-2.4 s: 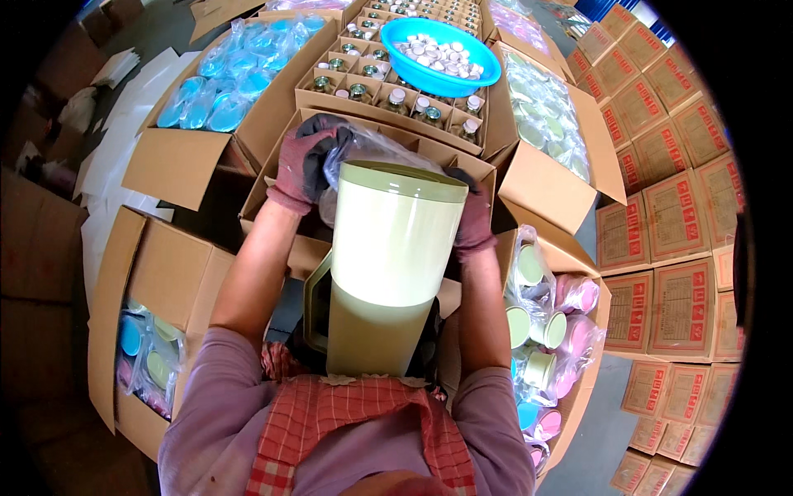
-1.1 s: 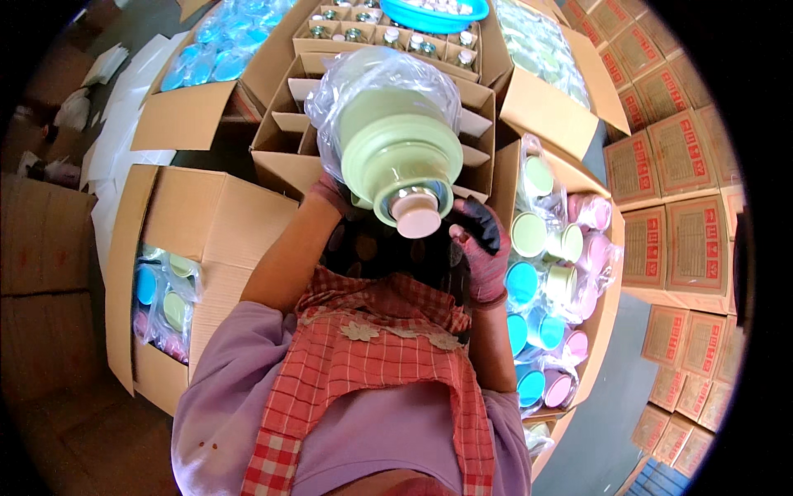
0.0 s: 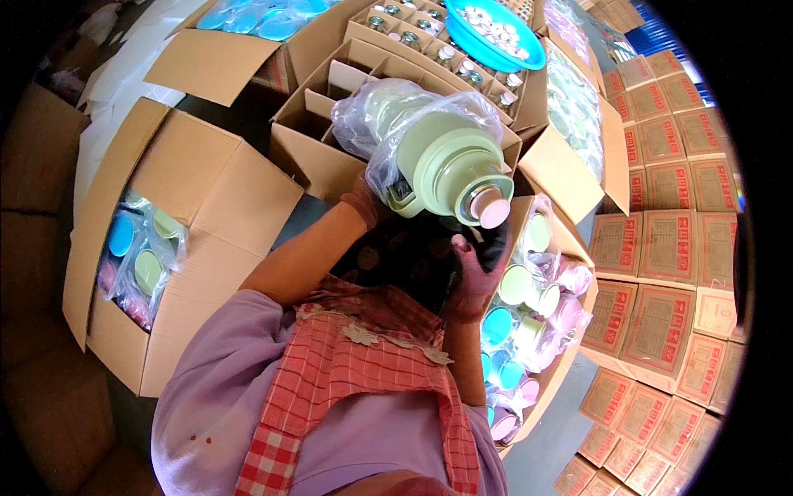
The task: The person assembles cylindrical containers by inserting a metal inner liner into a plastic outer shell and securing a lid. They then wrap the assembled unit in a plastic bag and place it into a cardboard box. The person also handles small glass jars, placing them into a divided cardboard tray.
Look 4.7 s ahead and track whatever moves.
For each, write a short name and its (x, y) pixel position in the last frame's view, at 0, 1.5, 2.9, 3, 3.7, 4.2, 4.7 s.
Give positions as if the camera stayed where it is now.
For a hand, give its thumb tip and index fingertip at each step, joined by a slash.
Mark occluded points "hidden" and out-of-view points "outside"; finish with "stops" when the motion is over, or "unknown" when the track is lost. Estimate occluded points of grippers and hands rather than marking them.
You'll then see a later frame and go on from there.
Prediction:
green thermos flask: (436, 155) (576, 284) (553, 259) stops
clear plastic bag: (390, 122) (590, 234) (559, 260) stops
green cup lid: hidden hidden (262, 293) (262, 293) (280, 277) (289, 269) (497, 157)
left hand: (406, 148)/(428, 137) (582, 273)/(602, 258) (372, 183)/(380, 184) (316, 209)/(323, 212) (269, 309)/(267, 312) (293, 292)/(294, 289) (425, 207)/(440, 199)
right hand: (450, 236)/(490, 209) (514, 280)/(523, 282) (544, 286)/(552, 284) (542, 285)/(553, 281) (470, 214)/(472, 201) (458, 220)/(463, 208) (481, 205)/(488, 165)

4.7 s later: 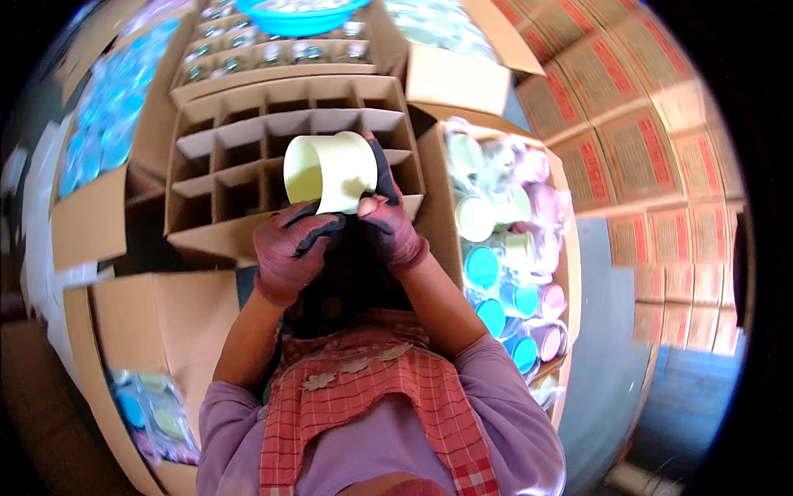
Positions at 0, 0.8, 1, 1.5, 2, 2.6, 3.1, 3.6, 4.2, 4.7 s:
green cup lid: (330, 171) (502, 154) (507, 160) stops
cardboard box with dividers: (291, 161) (291, 161) (291, 161) (291, 161) (295, 159) (293, 159) (242, 80) (109, 139) (168, 167) (77, 302)
left hand: (326, 236)/(333, 221) (266, 206)/(259, 185) (247, 220)/(238, 204) (242, 229)/(231, 211) (268, 224)/(276, 202) (275, 197)/(266, 182) (45, 225)/(20, 207) unknown
right hand: (369, 205)/(359, 146) (479, 166)/(497, 154) (548, 203)/(568, 195) (527, 206)/(540, 199) (487, 221)/(509, 197) (398, 248)/(398, 239) (425, 124)/(421, 122) (430, 91)/(448, 86) (340, 143)/(305, 135) (134, 143)/(118, 154)

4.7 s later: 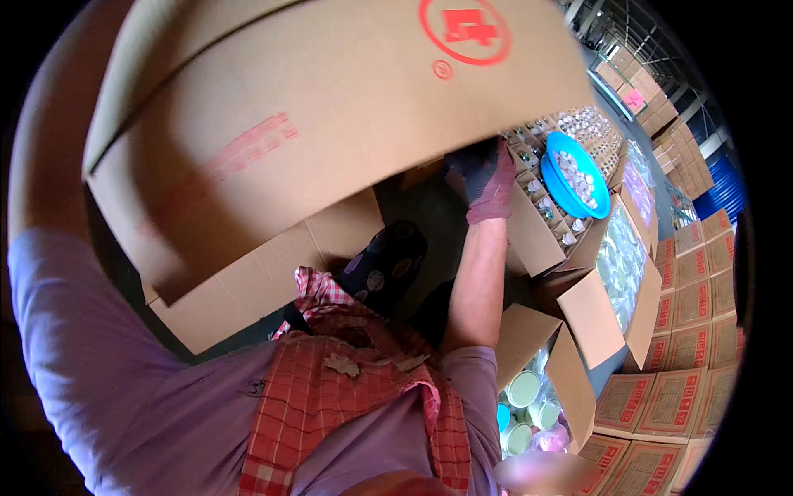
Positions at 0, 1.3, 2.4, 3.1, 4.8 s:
cardboard box with dividers: (322, 112) (271, 112) (292, 113) (325, 149) (339, 153)
white liner sheet: hidden hidden (308, 108) (488, 204) hidden
right hand: (500, 138)/(478, 125) (340, 162)/(327, 172) (283, 165)/(269, 144) (577, 236)/(573, 226) (407, 169)/(401, 169)

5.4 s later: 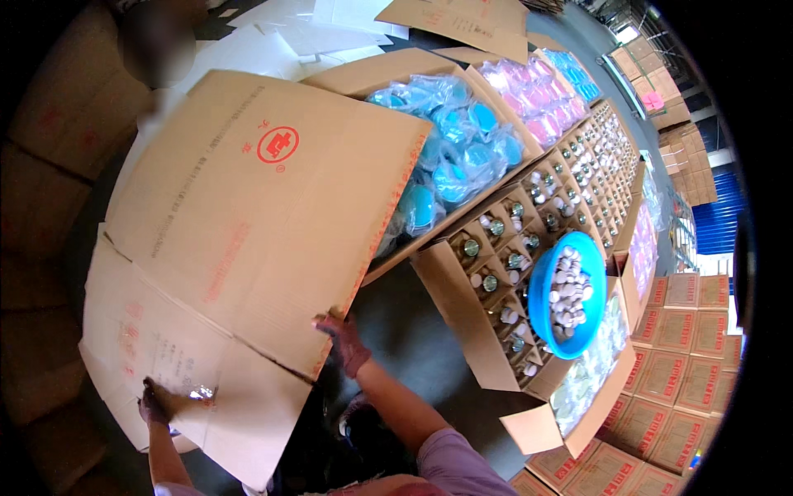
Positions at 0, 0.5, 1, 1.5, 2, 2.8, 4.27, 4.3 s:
cardboard box with dividers: (248, 267) (254, 190) outside (476, 2) (476, 2) (476, 2) hidden hidden
blue basin of stoppers: (567, 294) (567, 294) (567, 294) (567, 294) (567, 294) (567, 294) (594, 260) (591, 260)
left hand: (143, 385)/(157, 382) (133, 380)/(150, 369) (334, 23)/(324, 28) (376, 199)/(351, 186) (367, 211)/(348, 202) (347, 314)/(337, 302) (577, 262)/(586, 246) (572, 261)/(583, 245)
right hand: (320, 324)/(321, 313) (392, 241)/(389, 231) (581, 43)/(564, 38) (471, 197)/(461, 196) (457, 250)/(452, 249) (473, 360)/(465, 361) (586, 274)/(585, 280) (583, 271)/(584, 278)

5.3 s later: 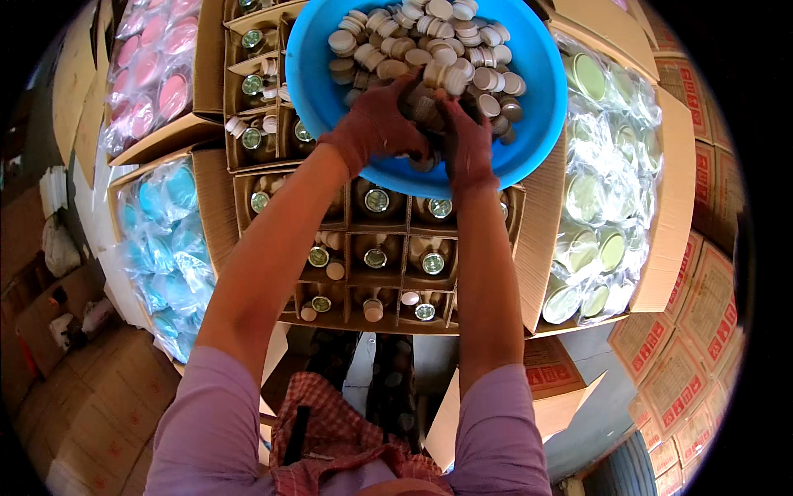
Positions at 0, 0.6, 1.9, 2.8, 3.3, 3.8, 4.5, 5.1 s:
handful of beige stoppers: (428, 114) (444, 228) (435, 220) (435, 220) (435, 220) (435, 220) hidden hidden
beige round stopper: hidden (480, 241) (436, 278) (434, 266) stops
beige round stopper: hidden hidden hidden hidden (484, 223) hidden hidden (502, 216)
left hand: (423, 152)/(415, 81) (419, 269)/(431, 215) (391, 206)/(391, 185) (449, 223)/(462, 192) (385, 280)/(380, 248) (389, 274)/(382, 235) (427, 233)/(424, 221) (354, 319)/(330, 285)
right hand: (439, 97)/(445, 84) (475, 263)/(493, 244) (430, 283)/(449, 267) (437, 251)/(448, 243) (475, 228)/(501, 216) (479, 216)/(498, 189) (459, 226)/(455, 194) (440, 212)/(448, 183)

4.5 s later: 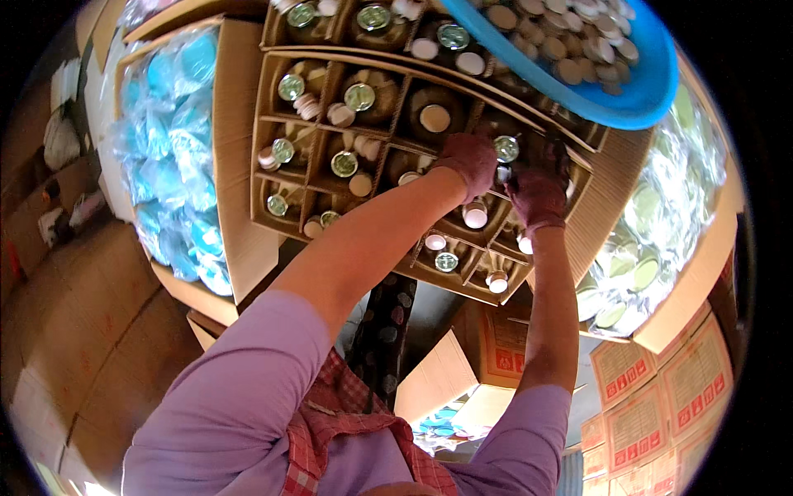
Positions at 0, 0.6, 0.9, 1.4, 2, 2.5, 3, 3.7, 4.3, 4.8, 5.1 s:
beige round stopper: hidden (355, 229) (270, 221) (275, 216) (280, 209) stops
beige round stopper: (269, 157) (269, 157) (269, 157) (269, 157) hidden hidden (297, 160) hidden hidden hidden hidden
left hand: (475, 177)/(474, 163) (368, 249)/(349, 203) (291, 228)/(264, 215) (307, 204)/(277, 184) (285, 179)/(283, 154) (285, 172)/(284, 154) (304, 178)/(298, 147) (318, 156)/(292, 125) (319, 146)/(296, 120) (325, 130)/(328, 103) (339, 130)/(326, 100)
right hand: (511, 181)/(517, 146) (498, 158)/(517, 131) (496, 157)/(511, 132) (480, 156)/(512, 126) (388, 171)/(380, 153) (382, 171)/(372, 151) (391, 128)/(404, 104) (372, 172)/(372, 162) (361, 132)/(354, 103) (360, 132)/(354, 100) (350, 136)/(347, 105)

